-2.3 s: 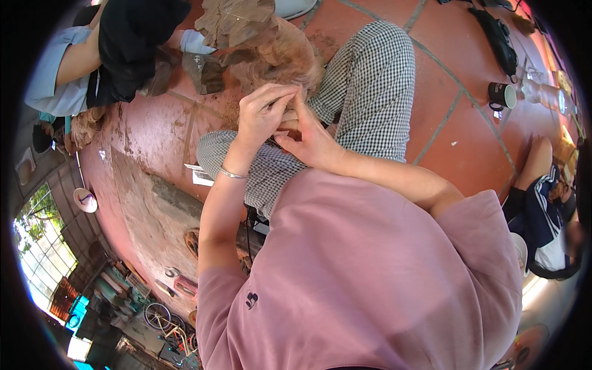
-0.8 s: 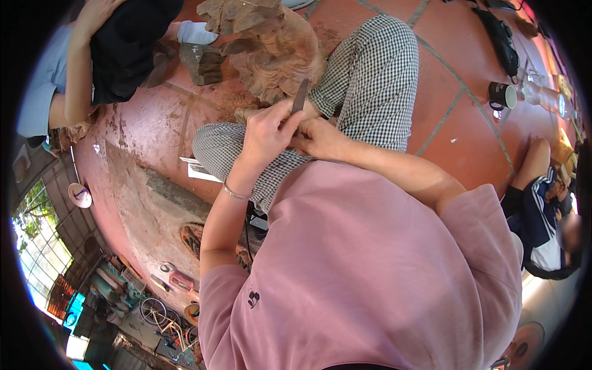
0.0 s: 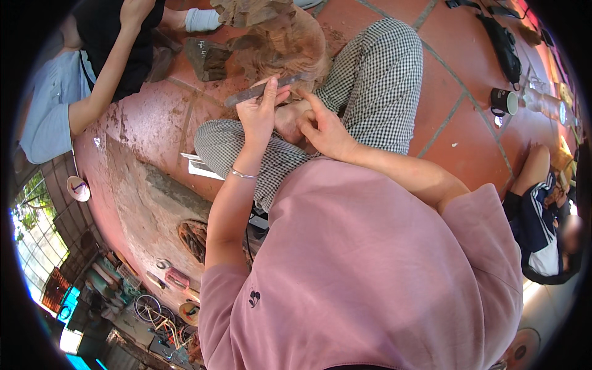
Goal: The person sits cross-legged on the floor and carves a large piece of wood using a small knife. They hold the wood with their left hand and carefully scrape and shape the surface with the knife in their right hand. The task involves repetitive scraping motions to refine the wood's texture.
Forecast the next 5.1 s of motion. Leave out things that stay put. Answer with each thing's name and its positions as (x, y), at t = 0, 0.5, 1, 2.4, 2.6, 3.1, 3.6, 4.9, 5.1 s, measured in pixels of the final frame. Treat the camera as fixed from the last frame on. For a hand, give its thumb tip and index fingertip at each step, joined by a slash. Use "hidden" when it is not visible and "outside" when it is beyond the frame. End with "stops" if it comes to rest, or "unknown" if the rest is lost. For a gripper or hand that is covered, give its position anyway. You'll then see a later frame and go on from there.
flat metal carving knife: (265, 89) (279, 91) (277, 103) (264, 86) (252, 86) (250, 82) (259, 101) (259, 88) (275, 90)
left hand: (274, 80)/(278, 76) (292, 85)/(295, 78) (286, 90)/(294, 81) (278, 79)/(286, 71) (268, 76)/(276, 66) (266, 73)/(274, 64) (274, 88)/(281, 80) (275, 79)/(281, 70) (288, 82)/(293, 73)
right hand: (300, 123)/(301, 92) (301, 127)/(307, 79) (280, 131)/(294, 80) (273, 125)/(295, 72) (270, 124)/(288, 69) (262, 119)/(281, 67) (271, 131)/(282, 80) (276, 128)/(289, 72) (281, 127)/(297, 73)

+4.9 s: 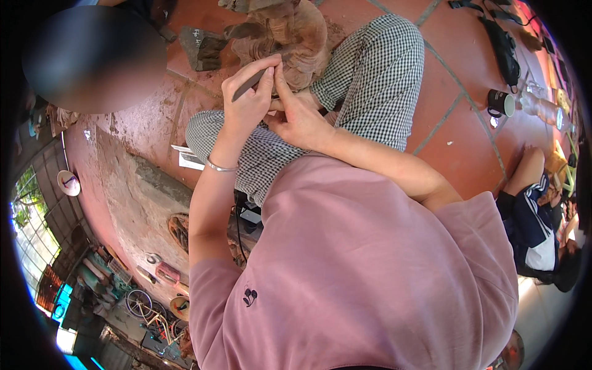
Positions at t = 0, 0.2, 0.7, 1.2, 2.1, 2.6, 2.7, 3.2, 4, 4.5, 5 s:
flat metal carving knife: (256, 78) (273, 80) (277, 86) (291, 123) (370, 88) (376, 88) (383, 89) (386, 86) (345, 85) stops
left hand: (274, 69)/(281, 60) (287, 72)/(293, 63) (291, 76)/(297, 68) (292, 104)/(293, 95) (329, 81)/(318, 55) (334, 70)/(315, 42) (340, 70)/(317, 41) (346, 73)/(316, 37) (337, 93)/(336, 84) (340, 74)/(347, 77) (334, 77)/(340, 63)
right hand: (272, 120)/(288, 63) (277, 119)/(297, 64) (284, 121)/(302, 71) (301, 110)/(299, 88) (335, 85)/(336, 82) (340, 91)/(338, 71) (343, 93)/(341, 72) (348, 93)/(342, 76) (329, 98)/(332, 93) (344, 105)/(351, 63) (342, 84)/(327, 65)

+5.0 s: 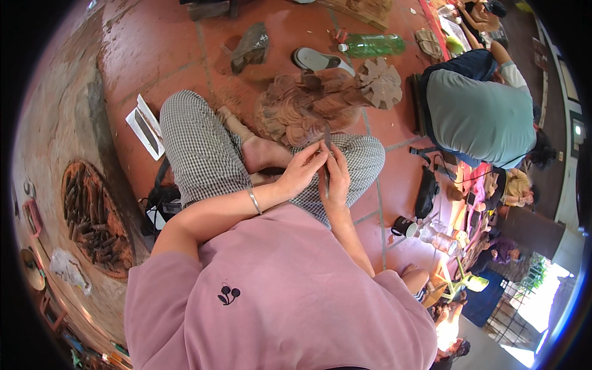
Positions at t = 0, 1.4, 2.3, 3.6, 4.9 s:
flat metal carving knife: (327, 162) (323, 158) (320, 140) (326, 148) (338, 134)
left hand: (323, 154)/(330, 148) (326, 167)/(328, 154) (303, 146)/(310, 142) (324, 162)/(329, 151) (331, 162)/(341, 147)
right hand: (323, 162)/(326, 144) (319, 168)/(330, 144) (302, 162)/(323, 140) (326, 165)/(334, 140) (334, 162)/(339, 134)

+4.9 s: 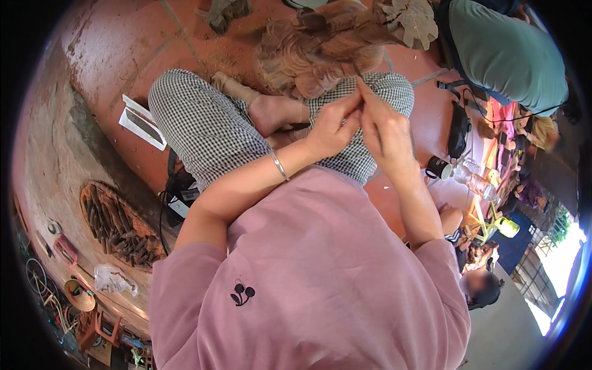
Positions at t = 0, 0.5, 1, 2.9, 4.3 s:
flat metal carving knife: (361, 81) (374, 110) (353, 95) (372, 115) (378, 117)
left hand: (357, 115)/(366, 96) (365, 132)/(370, 93) (358, 127)/(358, 87) (355, 130)/(356, 81) (359, 133)/(362, 96)
right hand: (361, 115)/(362, 82) (368, 120)/(368, 90) (356, 117)/(354, 87) (357, 95)/(362, 89) (362, 104)/(364, 96)

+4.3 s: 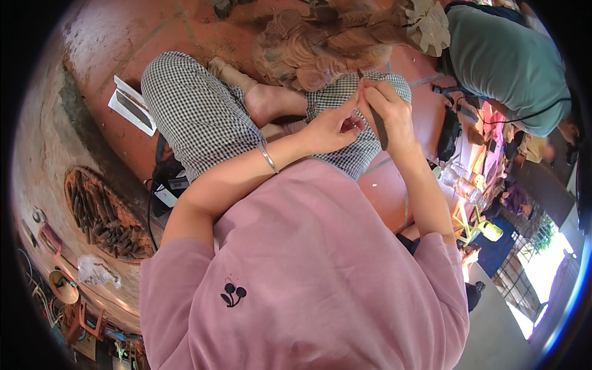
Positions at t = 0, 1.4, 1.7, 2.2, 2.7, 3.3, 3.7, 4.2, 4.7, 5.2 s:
flat metal carving knife: (376, 115) (334, 112) (334, 110) (330, 108) (340, 115) (346, 90) (348, 91) (354, 91) (360, 64) (351, 58)
large carved wooden statue: (335, 43) (331, 32) (317, 27) (306, 26) (311, 28) (323, 23) (322, 23) (321, 27) (318, 32) (315, 32)
left hand: (355, 129)/(361, 92) outside outside outside outside outside outside (386, 12)/outside (392, 2)/outside outside
right hand: (361, 100)/(365, 93) (329, 101)/(326, 104) (327, 99)/(324, 102) (322, 99)/(320, 102) (339, 102)/(327, 100) (334, 78)/(330, 74) (332, 79)/(329, 76) (335, 78)/(335, 75) (337, 41)/(340, 38) (332, 37)/(340, 36)

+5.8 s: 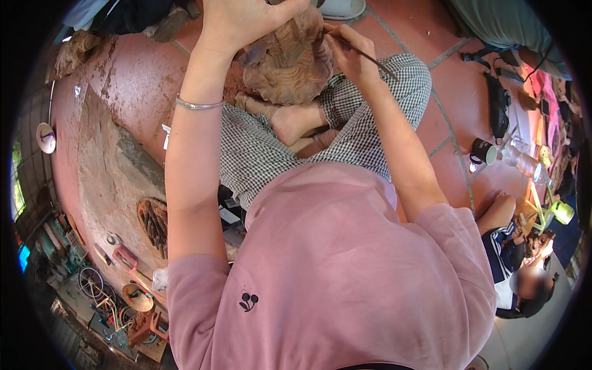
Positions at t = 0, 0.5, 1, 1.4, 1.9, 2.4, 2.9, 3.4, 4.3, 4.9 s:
flat metal carving knife: (361, 53) (363, 43) (407, 53) (397, 51) (423, 149) hidden hidden hidden hidden (371, 26)
large carved wooden statue: (287, 52) (287, 51) (281, 42) (268, 36) (250, 40) (252, 40) (248, 42) (258, 39) (255, 44) (266, 42)
right hand: (321, 40)/(325, 30) (327, 36)/(327, 28) (375, 32)/(373, 36) (382, 42)/(371, 36) (411, 150)/(405, 148) (382, 135)/(376, 133) (355, 88)/(352, 88) (380, 105)/(378, 102) (346, 68)/(338, 49) (362, 31)/(347, 38)

